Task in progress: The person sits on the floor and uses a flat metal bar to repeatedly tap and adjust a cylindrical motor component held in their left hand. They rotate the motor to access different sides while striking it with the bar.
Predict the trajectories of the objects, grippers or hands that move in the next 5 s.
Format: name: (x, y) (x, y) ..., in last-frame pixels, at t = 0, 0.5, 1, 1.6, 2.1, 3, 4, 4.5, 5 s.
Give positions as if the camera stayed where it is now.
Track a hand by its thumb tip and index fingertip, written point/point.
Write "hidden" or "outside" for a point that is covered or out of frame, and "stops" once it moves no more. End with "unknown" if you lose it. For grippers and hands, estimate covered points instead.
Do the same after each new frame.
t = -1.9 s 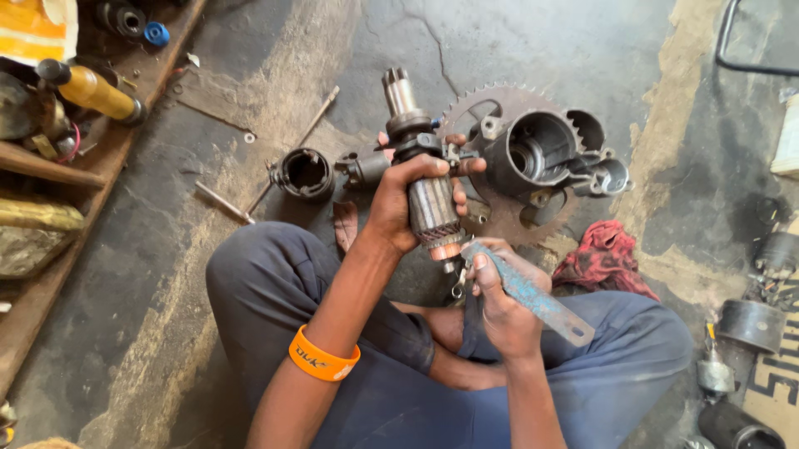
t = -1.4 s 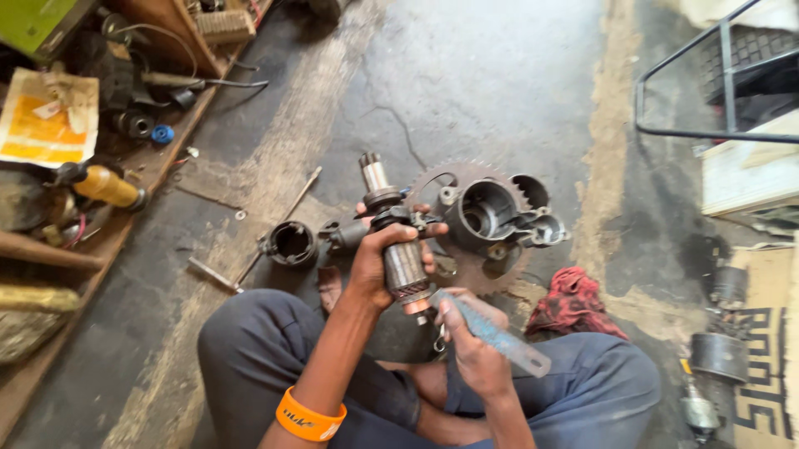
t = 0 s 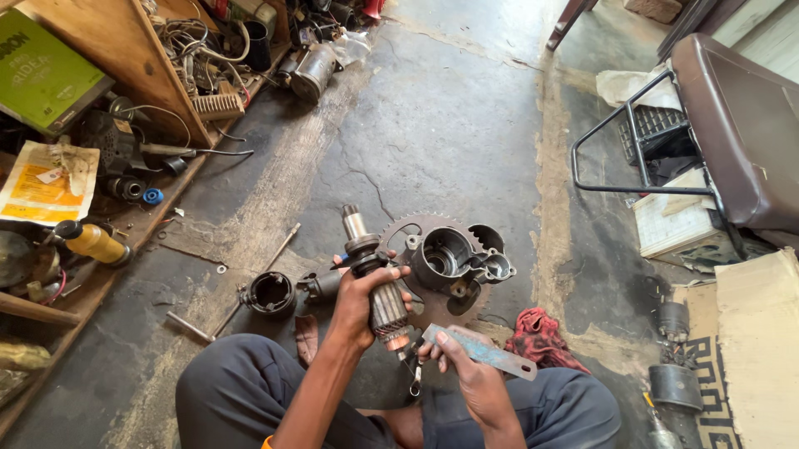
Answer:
flat blue metal blade: (481, 352) (549, 378) (468, 364) (456, 378) (460, 379) (449, 384) (466, 373) stops
left hand: (391, 274)/(392, 256) (401, 282)/(381, 252) (403, 271)/(372, 244) (401, 273)/(361, 245) (402, 273)/(359, 245) (400, 275)/(364, 249) stops
right hand: (443, 335)/(430, 347) (495, 342)/(481, 354) (421, 340)/(417, 350) (410, 345)/(412, 345) (410, 345)/(415, 347) (406, 346)/(409, 336) (415, 347)/(418, 355) (408, 344)/(410, 343) (405, 347)/(407, 347)

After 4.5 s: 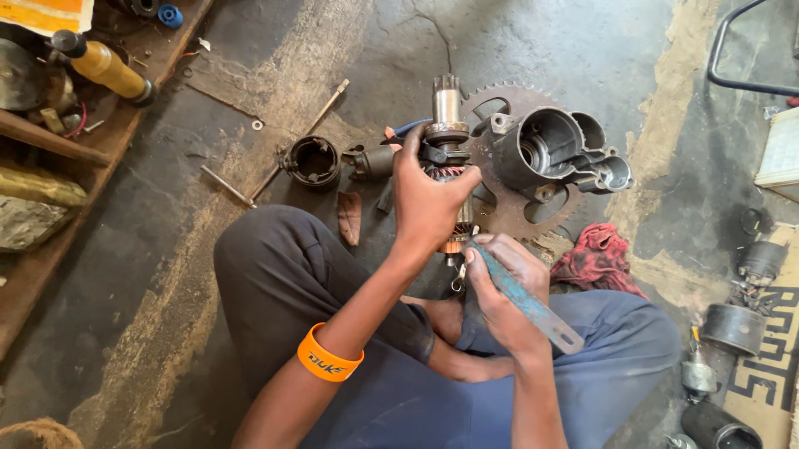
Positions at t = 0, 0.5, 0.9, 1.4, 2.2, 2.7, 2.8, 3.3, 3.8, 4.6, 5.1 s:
starter motor armature with pinion: (449, 175) (444, 173) (450, 173) (450, 173) (454, 173) (455, 168) (456, 167) (444, 176) (500, 222) (443, 202) (439, 201)
flat blue metal blade: (526, 297) (527, 297) (528, 295) (520, 294) (521, 296) (526, 294) (528, 292) (577, 283) (541, 304) (580, 323) (560, 336)
left hand: (476, 167)/(439, 129) (468, 163)/(437, 132) (474, 166)/(432, 125) (474, 166)/(427, 122) (483, 167)/(423, 122) (483, 165)/(427, 120) (484, 163)/(428, 119) (467, 164)/(435, 133) (529, 260)/(494, 123) (469, 202)/(469, 177) (465, 198)/(466, 172)
right hand: (470, 249)/(472, 249) (466, 252)/(467, 252) (470, 249)/(474, 252) (473, 241)/(473, 243) (470, 247)/(477, 245) (472, 241)/(480, 247) (473, 241)/(479, 249) (523, 246)/(506, 256) (519, 262)/(495, 228) (518, 282)/(501, 293) (486, 284)/(484, 307)

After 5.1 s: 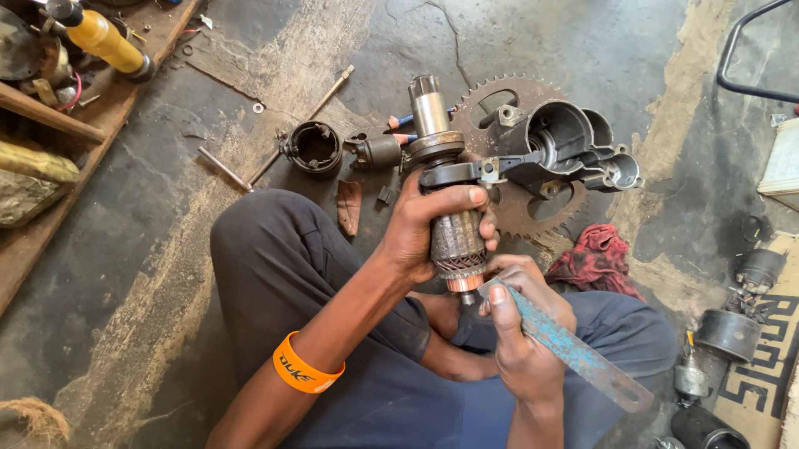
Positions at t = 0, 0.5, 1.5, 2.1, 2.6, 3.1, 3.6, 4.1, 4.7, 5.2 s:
starter motor armature with pinion: (448, 196) (449, 192) (446, 193) (441, 191) (444, 196) (444, 197) (446, 200) (412, 211) (410, 212) (426, 208)
flat blue metal blade: (568, 344) (559, 347) (567, 309) (550, 316) (536, 319) (581, 327) (590, 308) (584, 285) (582, 290) (583, 318)
left hand: (476, 194)/(478, 167) (481, 197)/(478, 169) (479, 192)/(468, 182) (477, 191)/(462, 175) (476, 196)/(467, 189) (472, 191)/(468, 185) (462, 203)/(473, 203) (404, 243)/(448, 220) (393, 257)/(444, 236) (415, 234)/(457, 208)
right hand: (493, 285)/(488, 308) (486, 277)/(488, 293) (479, 276)/(477, 293) (481, 261)/(474, 282) (469, 254)/(471, 266) (505, 309)/(499, 335) (554, 286)/(524, 302) (535, 260)/(517, 272) (520, 263)/(500, 273) (525, 295)/(499, 302)

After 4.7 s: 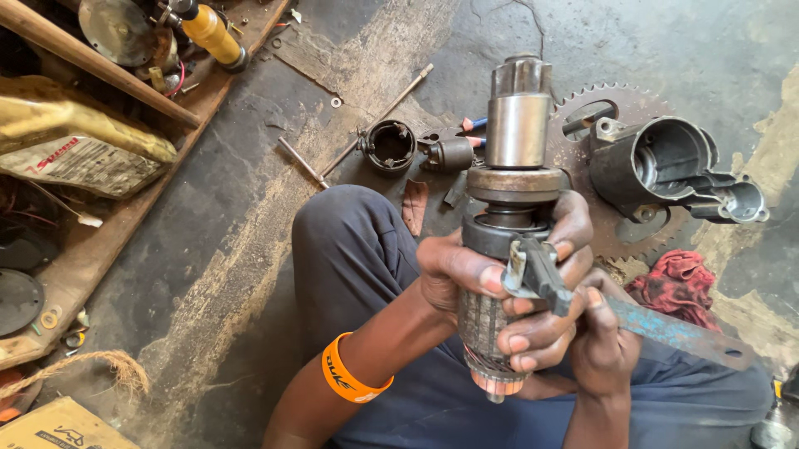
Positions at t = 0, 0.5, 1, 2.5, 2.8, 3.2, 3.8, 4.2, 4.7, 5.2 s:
starter motor armature with pinion: (507, 234) (521, 229) (536, 231) (522, 221) (521, 220) (524, 222) (500, 191) stops
flat blue metal blade: (668, 329) (670, 362) (635, 411) (625, 384) (620, 387) (625, 390) (650, 364) (616, 348) (603, 353) (596, 344)
left hand: (487, 282)/(540, 264) (507, 257)/(554, 233) (536, 244)/(580, 219) (516, 216)/(550, 199) (514, 217)/(551, 195) (519, 215)/(551, 199) (523, 188)/(527, 158) (540, 197)/(534, 193) (546, 201)/(533, 192) (541, 195)/(527, 190)
right hand: (596, 289)/(570, 297) (602, 327)/(569, 329) (568, 343)/(544, 352) (560, 322)/(537, 342) (553, 322)/(534, 344) (555, 309)/(535, 329) (571, 303)/(539, 311) (548, 286)/(531, 294) (534, 283)/(530, 293) (520, 290)/(516, 293)

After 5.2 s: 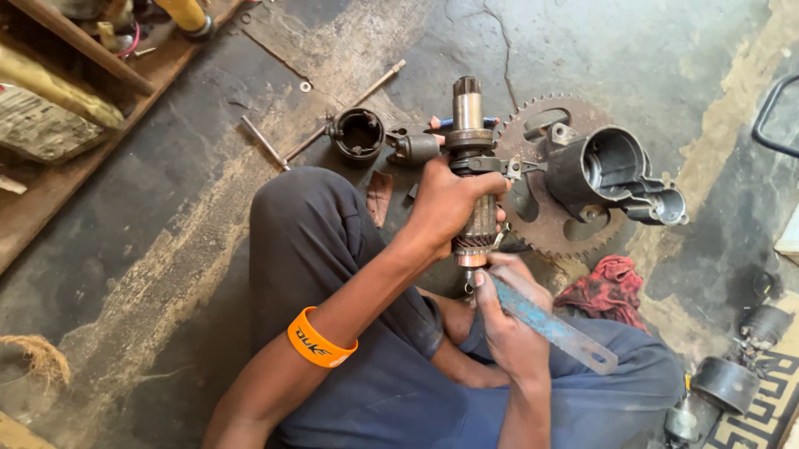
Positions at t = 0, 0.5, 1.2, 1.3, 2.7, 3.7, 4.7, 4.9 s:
starter motor armature with pinion: (471, 183) (472, 183) (476, 189) (476, 188) (496, 185) (490, 191) stops
flat blue metal blade: (547, 321) (546, 322) (550, 322) (551, 320) (579, 321) stops
left hand: (504, 184)/(491, 180) (507, 188)/(495, 180) (511, 191)/(500, 187) (512, 190)/(500, 188) (523, 212)/(504, 167) (521, 210)/(505, 173) (522, 212)/(506, 183) (519, 213)/(504, 185)
right hand: (482, 272)/(478, 276) (497, 262)/(484, 270) (502, 260)/(489, 273) (499, 261)/(488, 272) (533, 270)/(517, 271) (521, 265)/(514, 283) (518, 260)/(513, 271) (511, 263)/(511, 273)

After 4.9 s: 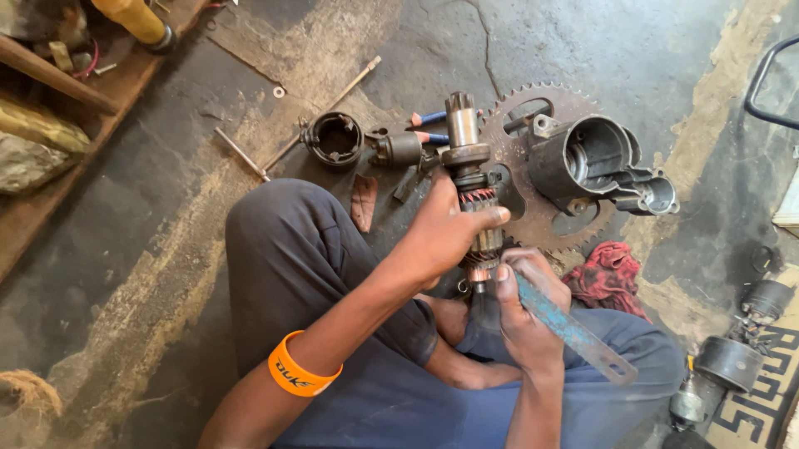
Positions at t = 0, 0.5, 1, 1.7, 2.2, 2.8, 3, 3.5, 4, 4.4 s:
starter motor armature with pinion: (473, 195) (472, 192) (474, 193) (477, 193) (472, 191) (485, 174) (478, 183) (488, 182) (482, 184) (481, 186)
flat blue metal blade: (566, 324) (560, 325) (563, 328) (564, 319) (567, 311) (582, 298) (586, 318) (576, 318) (583, 326) (570, 325)
left hand: (504, 212)/(487, 183) (504, 209)/(487, 176) (506, 209)/(486, 182) (508, 214)/(489, 190) (507, 207)/(486, 177) (516, 190)/(492, 137) (501, 191)/(484, 151) (516, 208)/(483, 163) (513, 204)/(476, 162) (516, 206)/(473, 167)
right hand: (497, 265)/(498, 275) (498, 269)/(496, 273) (495, 271)/(493, 281) (494, 264)/(500, 266) (507, 262)/(501, 268) (552, 266)/(536, 292) (531, 274)/(513, 289) (514, 263)/(497, 273) (522, 269)/(504, 285) (505, 263)/(495, 287)

